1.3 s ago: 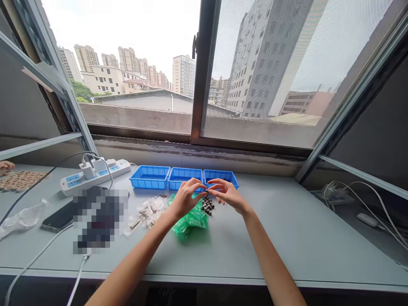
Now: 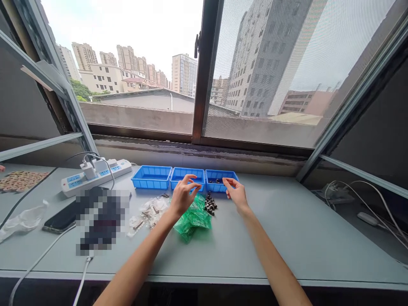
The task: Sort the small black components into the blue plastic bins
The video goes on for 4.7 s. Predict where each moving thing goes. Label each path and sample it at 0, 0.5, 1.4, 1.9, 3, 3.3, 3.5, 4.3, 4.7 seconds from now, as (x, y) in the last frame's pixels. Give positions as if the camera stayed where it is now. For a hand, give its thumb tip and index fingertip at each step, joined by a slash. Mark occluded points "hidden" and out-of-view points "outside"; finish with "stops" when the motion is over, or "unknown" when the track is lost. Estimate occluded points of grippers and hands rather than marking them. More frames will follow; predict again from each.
small black component: hidden hidden hidden (211, 195) (207, 186) (210, 182) (208, 186) stops
right hand: (222, 178)/(222, 181) (225, 176)/(224, 175) (213, 194)/(207, 193) (213, 196)/(207, 195) (204, 189)/(209, 181) (210, 182)/(211, 178) (206, 186)/(209, 182) (206, 187)/(209, 182) (205, 187)/(206, 184)

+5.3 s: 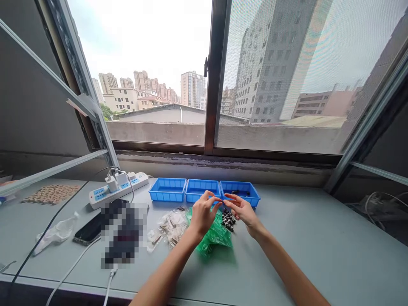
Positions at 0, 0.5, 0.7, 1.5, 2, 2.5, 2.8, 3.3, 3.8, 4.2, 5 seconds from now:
small black component: (223, 201) (225, 197) (224, 200) (224, 200) (240, 193) hidden hidden hidden hidden hidden hidden
left hand: (219, 203)/(221, 202) (218, 202)/(222, 196) (222, 202)/(222, 197) (223, 203)/(221, 199) (217, 203)/(220, 205) (220, 199)/(217, 203) (220, 198)/(216, 199) (219, 198)/(217, 195) (219, 200)/(218, 197) (220, 201)/(218, 204) (225, 208)/(221, 209)
right hand: (222, 201)/(222, 196) (225, 198)/(226, 193) (224, 198)/(223, 194) (223, 198)/(221, 195) (238, 191)/(239, 194) (241, 188)/(239, 191) (231, 197)/(234, 202) (227, 212)/(224, 212) (227, 212)/(225, 212) (227, 211)/(223, 213) (224, 203)/(223, 202)

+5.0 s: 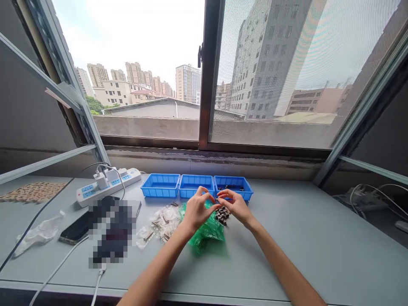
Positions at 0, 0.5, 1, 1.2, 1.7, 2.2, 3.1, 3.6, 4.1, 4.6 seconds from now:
small black component: (218, 200) (217, 196) (217, 197) (217, 198) (217, 196) (218, 197) (216, 196) (222, 191) (218, 196) (216, 198)
left hand: (218, 203)/(214, 204) (213, 196)/(215, 196) (213, 195)/(215, 196) (214, 197)/(214, 199) (216, 196)/(214, 198) (216, 197)/(214, 196) (214, 196)/(213, 195) (215, 198)/(213, 197) (216, 198)/(213, 196) (216, 201)/(214, 199)
right hand: (217, 199)/(216, 197) (217, 198)/(216, 192) (216, 199)/(215, 192) (216, 200)/(214, 193) (218, 197)/(217, 192) (218, 197)/(218, 192) (216, 195)/(213, 194) (223, 188)/(219, 194) (218, 194)/(215, 193) (216, 195)/(216, 191)

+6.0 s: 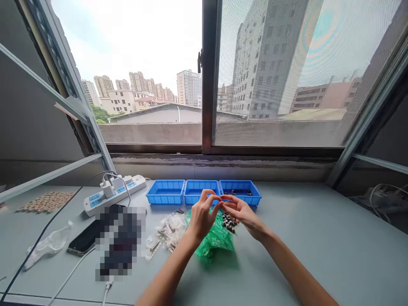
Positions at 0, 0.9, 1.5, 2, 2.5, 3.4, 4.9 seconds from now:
small black component: (222, 201) (222, 200) (221, 202) (235, 193) (242, 191) hidden hidden
left hand: (221, 201)/(220, 202) (220, 202)/(221, 200) (220, 203)/(220, 201) (219, 206)/(219, 208) (220, 207)/(218, 209) (222, 208)/(218, 211) (216, 210)/(219, 211)
right hand: (222, 205)/(219, 199) (223, 204)/(220, 198) (223, 203)/(221, 196) (236, 191)/(232, 193) (239, 189)/(240, 191) (225, 205)/(229, 209) (229, 215)/(228, 214)

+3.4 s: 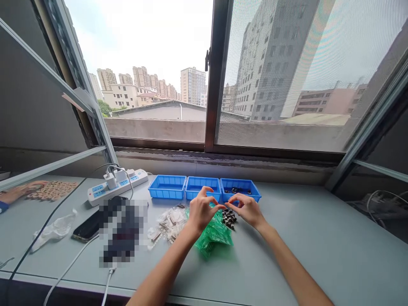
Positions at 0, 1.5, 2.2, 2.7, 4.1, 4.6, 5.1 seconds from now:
small black component: hidden (226, 210) (224, 210) (226, 198) stops
left hand: (221, 205)/(217, 208) (216, 206)/(218, 207) (216, 203)/(219, 204) (223, 203)/(219, 202) (223, 206)/(223, 204) (222, 206)/(224, 203) (220, 200)/(221, 201)
right hand: (225, 202)/(229, 207) (228, 212)/(227, 211) (225, 212)/(225, 208) (225, 197)/(224, 195) stops

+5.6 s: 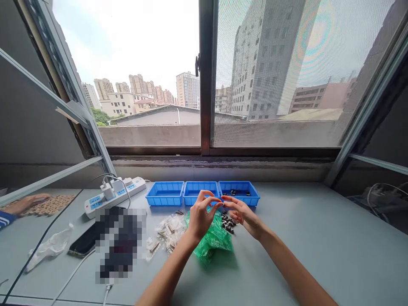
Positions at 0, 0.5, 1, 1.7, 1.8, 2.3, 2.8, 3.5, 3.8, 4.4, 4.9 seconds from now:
left hand: (219, 202)/(221, 203) (220, 209)/(220, 211) (226, 211)/(222, 209) (220, 206)/(219, 206) (221, 207)/(220, 206) (218, 203)/(219, 202) stops

